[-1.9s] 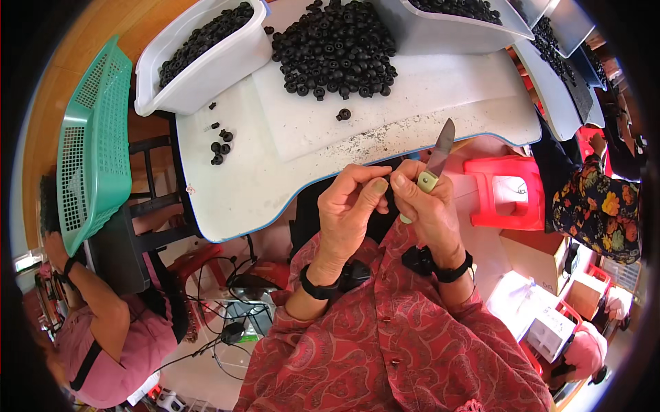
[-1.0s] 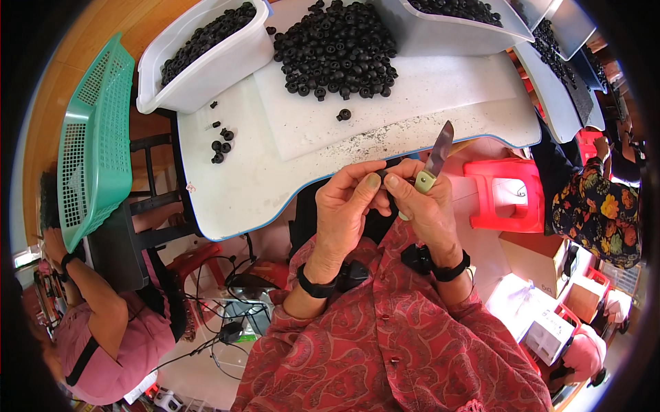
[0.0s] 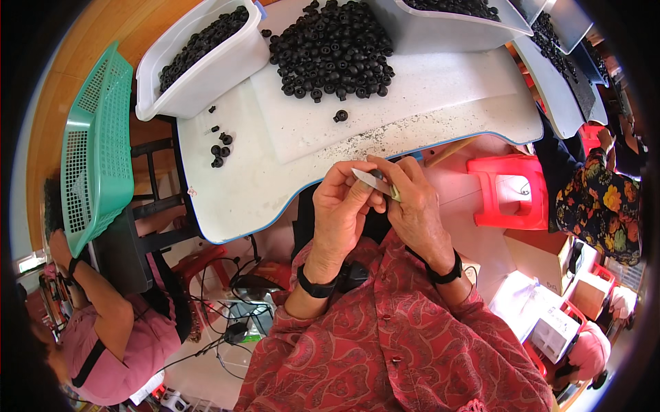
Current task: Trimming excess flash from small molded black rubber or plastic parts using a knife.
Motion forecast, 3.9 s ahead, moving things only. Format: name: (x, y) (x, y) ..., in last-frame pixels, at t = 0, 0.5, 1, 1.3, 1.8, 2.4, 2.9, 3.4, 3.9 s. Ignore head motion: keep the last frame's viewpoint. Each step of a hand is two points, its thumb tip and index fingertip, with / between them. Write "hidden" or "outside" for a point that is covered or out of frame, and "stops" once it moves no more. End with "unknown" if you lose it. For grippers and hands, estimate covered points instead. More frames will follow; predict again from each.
small knife with pale green handle: (388, 190) (416, 176) (421, 184) (409, 176) (397, 159) (414, 144) (420, 135) (417, 144) (431, 116)
small black molded part: (375, 177) (383, 179) (372, 172) (369, 165) (355, 146) hidden hidden hidden hidden
small black molded part: (340, 115) (340, 115) (340, 115) (340, 115) (340, 115) (340, 115) (340, 115) (336, 120) (384, 112)
left hand: (365, 179)/(370, 169) (377, 181)/(377, 170) (366, 173)/(369, 173) (359, 164)/(362, 165) (343, 142)/(346, 146) (175, 81)/(187, 78) (325, 121)/(321, 116) (342, 128)/(333, 117) (376, 121)/(375, 110)
right hand: (391, 187)/(378, 159) (404, 171)/(397, 149) (382, 178)/(381, 167) (376, 168)/(383, 167) (366, 156)/(374, 162) (389, 140)/(391, 150) (398, 131)/(398, 141) (396, 143)/(394, 149) (399, 115)/(395, 109)

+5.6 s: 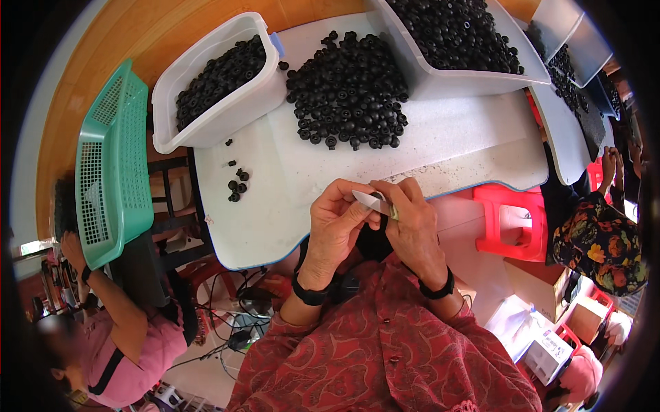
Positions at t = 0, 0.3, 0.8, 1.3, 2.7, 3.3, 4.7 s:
small knife with pale green handle: (386, 208) (385, 213) (425, 206) (419, 198) (383, 220) (388, 215) (405, 215)
small black molded part: (376, 198) (374, 204) (376, 208) (379, 214) (371, 209) (372, 206) (362, 202)
left hand: (364, 203)/(368, 191) (363, 211)/(365, 201) (368, 210)/(369, 202) (370, 214)/(371, 205) (360, 213)/(363, 200) (363, 214)/(363, 202) (351, 202)/(355, 199)
right hand: (391, 208)/(379, 186) (391, 208)/(382, 188) (389, 206)/(383, 199) (390, 205)/(387, 209) (392, 218)/(374, 190) (398, 216)/(378, 187) (368, 212)/(372, 209)

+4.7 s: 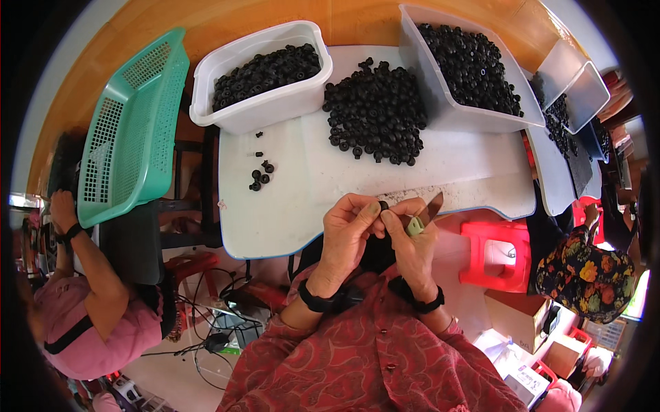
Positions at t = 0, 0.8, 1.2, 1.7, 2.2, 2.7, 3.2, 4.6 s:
small knife with pale green handle: (419, 221) (424, 198) (409, 196) (405, 196) (406, 194) (403, 194) (404, 195) (417, 188)
small black molded part: (383, 206) (334, 159) hidden hidden hidden hidden hidden hidden
left hand: (373, 205)/(376, 204) (327, 156)/(327, 155) (259, 76)/(252, 79) (292, 68)/(293, 68) (253, 66)/(247, 69) (252, 76)/(249, 76) (315, 61)/(305, 72) (365, 154)/(351, 147)
right hand: (387, 215)/(391, 213) (404, 195)/(406, 200) (400, 194)/(403, 194) (397, 195)/(401, 196) (399, 193)/(403, 195) (398, 194)/(402, 195) (399, 194)/(403, 195) (405, 190)/(406, 192)

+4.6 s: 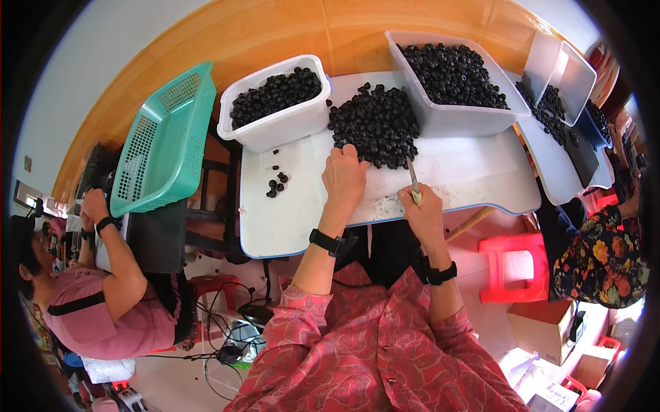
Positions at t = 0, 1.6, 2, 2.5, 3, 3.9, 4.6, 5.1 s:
small knife with pale green handle: (416, 191) (417, 215) (393, 221) (398, 222) (394, 224) (422, 224) (424, 217) (427, 211)
small black molded part: hidden (386, 206) (388, 206) (391, 208) (386, 210) (384, 207) (388, 211) (397, 220)
left hand: (366, 164)/(352, 159) (376, 202)/(385, 197) (377, 208)/(384, 198) (381, 210)/(387, 202) (381, 214)/(385, 205) (378, 206)/(379, 206) (379, 209)/(382, 208) (390, 216)/(389, 214)
right hand: (404, 193)/(406, 196) (400, 210)/(397, 210) (392, 221)/(390, 196) (396, 221)/(391, 196) (399, 220)/(393, 194) (390, 218)/(393, 211) (390, 215)/(392, 208) (404, 209)/(403, 218)

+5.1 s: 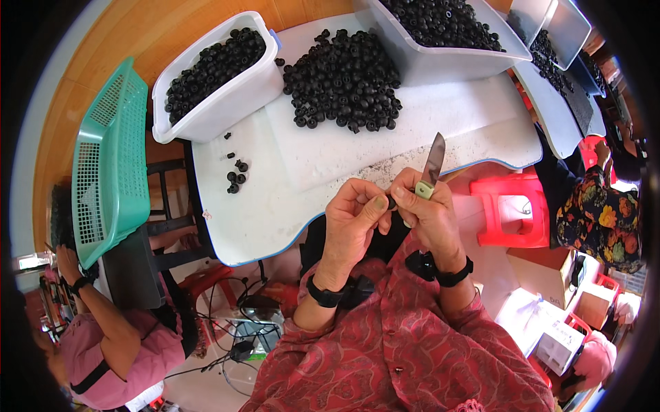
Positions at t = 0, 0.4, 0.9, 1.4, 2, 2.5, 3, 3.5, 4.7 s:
small knife with pale green handle: (426, 185) (420, 185) (422, 183) (425, 184) (426, 183) (435, 181) (428, 187) (393, 198) (438, 186)
small black molded part: (390, 201) (329, 159) hidden hidden hidden hidden hidden hidden hidden
small black molded part: hidden hidden hidden hidden (369, 159) (390, 184) (386, 187) (384, 186) (394, 195)
left hand: (380, 198)/(379, 194) (314, 150)/(322, 157) (232, 121)/(236, 118) (358, 131)/(347, 125) (368, 164)/(365, 151) (384, 188)/(385, 176) (379, 187)/(385, 176) (375, 191)/(377, 177) (385, 198)/(385, 188)
right hand: (397, 186)/(397, 196) (394, 184)/(389, 190) (396, 183)/(392, 190) (398, 182)/(397, 189) (398, 179)/(391, 180) (404, 178)/(400, 183) (403, 184)/(400, 183) (398, 197)/(388, 174) (405, 188)/(402, 192)

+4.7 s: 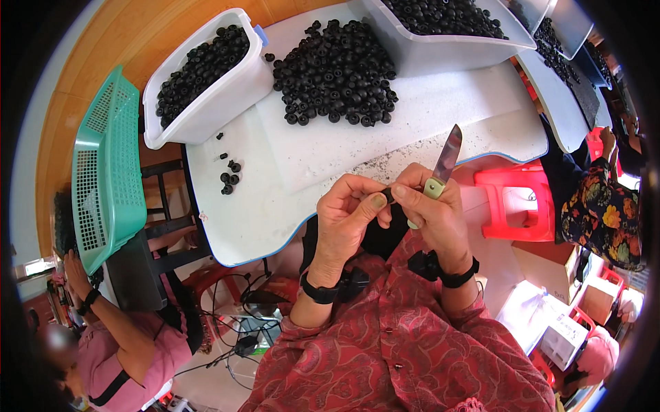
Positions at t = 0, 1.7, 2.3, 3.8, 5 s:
small knife with pale green handle: (435, 184) (395, 201) (418, 189) (422, 192) (433, 184)
small black molded part: (389, 195) (382, 188) (384, 197) (374, 181) hidden
left hand: (379, 197)/(380, 187) (371, 192)/(372, 180) (374, 198)/(375, 193) (365, 179)/(366, 182) (344, 112)/(332, 101)
right hand: (400, 187)/(398, 191) (404, 200)/(387, 175) (402, 187)/(395, 168) (381, 190)/(384, 186) (397, 181)/(400, 183)

